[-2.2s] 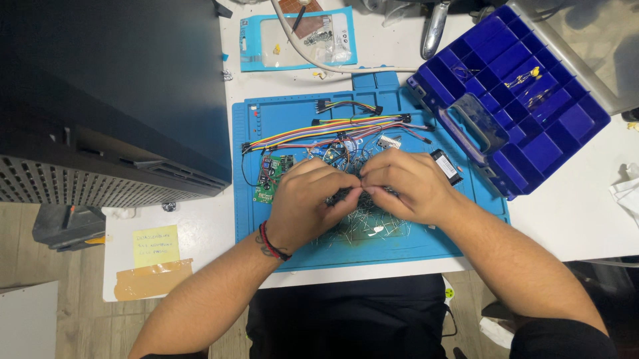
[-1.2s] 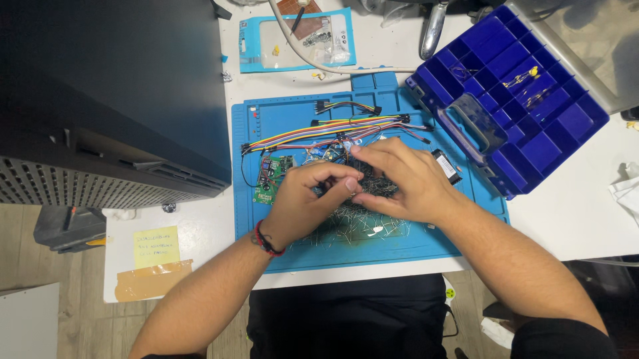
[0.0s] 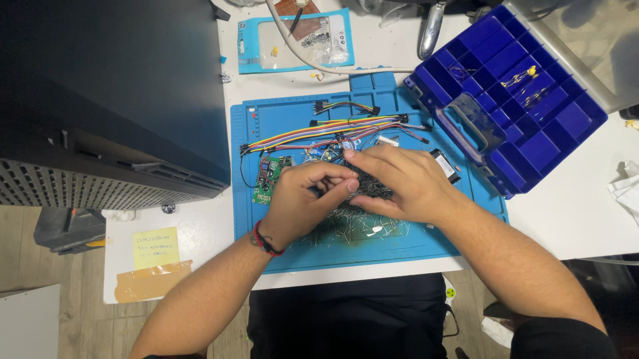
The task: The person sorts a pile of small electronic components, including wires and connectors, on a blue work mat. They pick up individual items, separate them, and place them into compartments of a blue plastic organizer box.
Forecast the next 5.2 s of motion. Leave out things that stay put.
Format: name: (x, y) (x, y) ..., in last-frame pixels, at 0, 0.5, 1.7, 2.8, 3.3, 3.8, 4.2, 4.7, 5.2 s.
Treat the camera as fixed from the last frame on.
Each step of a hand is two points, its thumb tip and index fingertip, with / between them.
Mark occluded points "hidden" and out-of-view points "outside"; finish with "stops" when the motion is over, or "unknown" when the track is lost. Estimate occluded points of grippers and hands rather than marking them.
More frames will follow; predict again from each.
left hand: (354, 185)/(355, 178) (345, 171)/(356, 171) (347, 177)/(350, 170) (332, 175)/(340, 181) (320, 173)/(329, 192) (301, 177)/(318, 198) (305, 179)/(317, 201) (333, 173)/(333, 195) (360, 190)/(362, 175)
right hand: (351, 198)/(345, 152) (353, 193)/(350, 145) (543, 78)/(599, 42) (439, 121)/(432, 108) (356, 202)/(355, 187) (355, 199)/(362, 189) (354, 195)/(360, 192) (355, 193)/(361, 190) (364, 180)/(365, 180)

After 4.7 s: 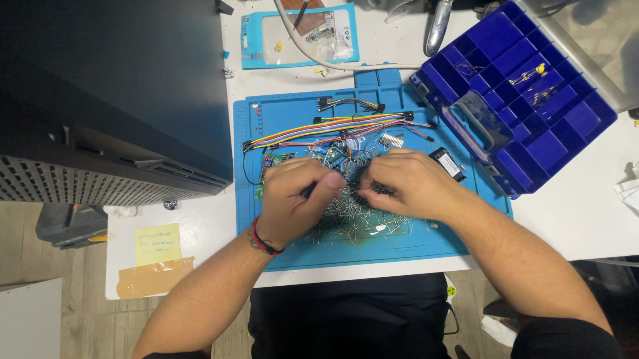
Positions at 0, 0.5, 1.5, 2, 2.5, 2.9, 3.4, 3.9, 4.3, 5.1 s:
small thin-leaded electronic component: (359, 189) (366, 180) (368, 182) (371, 181) (369, 185) (372, 185) (371, 184) (378, 170) (559, 88) hidden
left hand: (338, 171)/(338, 193) (364, 188)/(367, 173) (363, 184)/(367, 179) (363, 187)/(364, 177) (363, 186)/(364, 183) (365, 189)/(373, 171) (361, 185)/(373, 183) (360, 186)/(363, 152) (360, 188)/(361, 165) (339, 174)/(330, 151)
right hand: (359, 191)/(365, 188) (368, 178)/(370, 178) (369, 180)/(371, 178) (374, 181)/(377, 180) (370, 185)/(375, 186) (370, 185)/(377, 187) (370, 183)/(377, 185) (379, 169)/(390, 172) (567, 92)/(565, 120) (423, 137)/(444, 114)

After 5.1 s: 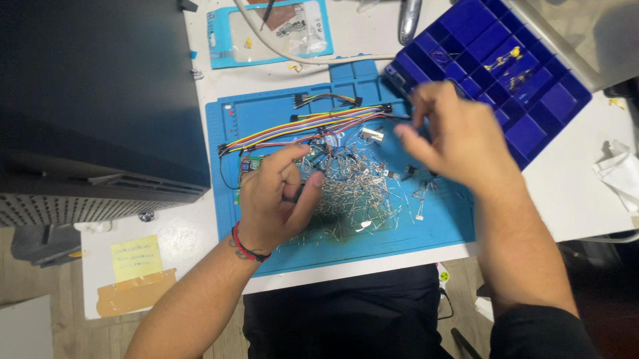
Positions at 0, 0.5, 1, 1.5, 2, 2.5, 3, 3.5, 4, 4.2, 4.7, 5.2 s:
blue jumper wire: hidden hidden (332, 157) (339, 163) (355, 164) (354, 171) (298, 172) (352, 168) (339, 174) (320, 160) (340, 171) (338, 177)
left hand: (315, 174)/(303, 151) (297, 159)/(289, 133) (323, 171)/(325, 158) (322, 166)/(302, 162) (329, 176)/(340, 170) (353, 227)/(353, 221) (291, 176)/(297, 160) (332, 176)/(346, 165) (339, 189)/(350, 177) (321, 172)/(330, 156) (333, 181)/(349, 165) (331, 183)/(350, 175)
right hand: (400, 129)/(420, 105) (363, 157)/(347, 148) (356, 159)/(340, 159) (352, 172)/(344, 179) (373, 154)/(382, 164) (366, 130)/(363, 130) (332, 192)/(333, 194) (371, 176)/(368, 176) (350, 145)/(347, 146) (334, 182)/(337, 180) (344, 165)/(342, 166) (339, 177)/(335, 175)

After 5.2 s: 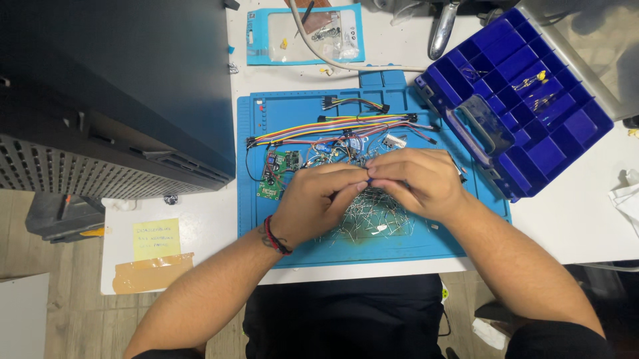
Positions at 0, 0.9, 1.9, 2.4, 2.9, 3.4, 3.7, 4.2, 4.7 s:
left hand: (359, 182)/(379, 176) (366, 183)/(382, 171) (364, 176)/(370, 173) (363, 174)/(369, 171) (361, 169)/(369, 165) (364, 174)/(372, 168) (366, 178)/(374, 168) (366, 183)/(371, 179) (361, 175)/(367, 171)
right hand: (371, 177)/(365, 175) (377, 175)/(377, 176) (376, 164)/(369, 165) (370, 173)/(369, 169) (372, 172)/(367, 172) stops

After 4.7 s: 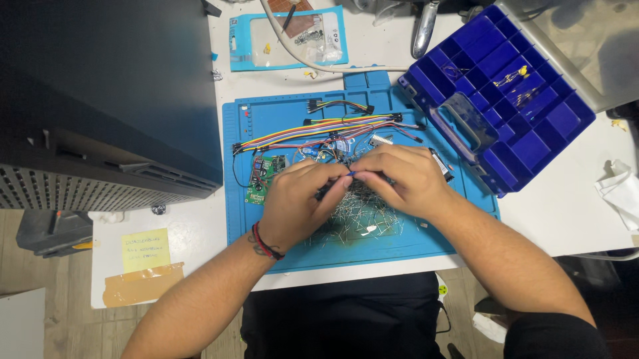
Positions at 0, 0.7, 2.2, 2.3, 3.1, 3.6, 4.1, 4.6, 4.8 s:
blue jumper wire: (352, 174) (462, 64) (448, 72) stops
orange jumper wire: hidden hidden (324, 157) (324, 157) (329, 165) (354, 151) (406, 136) (374, 141) (332, 153)
left hand: (345, 178)/(351, 173) (350, 188)/(349, 188) (294, 154)/(312, 143) (292, 158)/(310, 149) (317, 165)/(312, 166) (325, 160)/(329, 154) (339, 189)/(344, 187) (347, 229)/(353, 226) (294, 175)/(300, 165)
right hand: (354, 169)/(349, 169) (472, 61)/(477, 58) (368, 152)/(366, 141) (352, 167)/(346, 156) (338, 185)/(342, 172) (382, 142)/(385, 138) (446, 106)/(444, 109) (382, 115)/(380, 118) (356, 152)/(366, 155)

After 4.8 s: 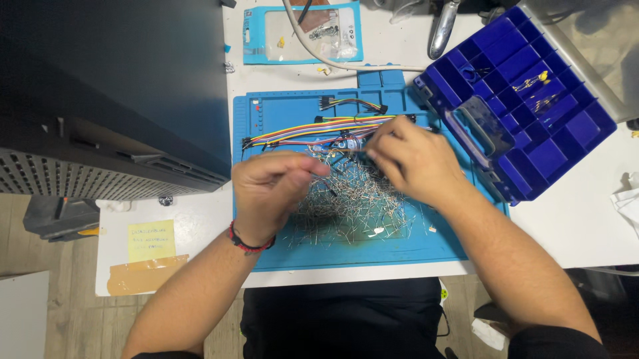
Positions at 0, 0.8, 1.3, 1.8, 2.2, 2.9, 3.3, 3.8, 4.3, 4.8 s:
orange jumper wire: (345, 152) (386, 210) (410, 190) (395, 178) (343, 169) (367, 177) (367, 177) (366, 181) (366, 180) (366, 175)
left hand: (306, 172)/(313, 162) (343, 165)/(349, 153) (365, 202)/(383, 197) (373, 217)/(387, 217) (343, 181)/(351, 169) (358, 184)/(372, 176) (355, 184)/(368, 181) (359, 187)/(369, 185) (358, 181)/(366, 175) (355, 177)/(363, 175)
right hand: (368, 151)/(379, 155) (400, 221)/(406, 224) (448, 183)/(442, 178) (415, 141)/(409, 152) (356, 189)/(371, 195) (374, 171)/(369, 167) (372, 167)/(358, 169) (366, 180)/(363, 179) (367, 178)/(368, 176) (373, 159)/(365, 155)

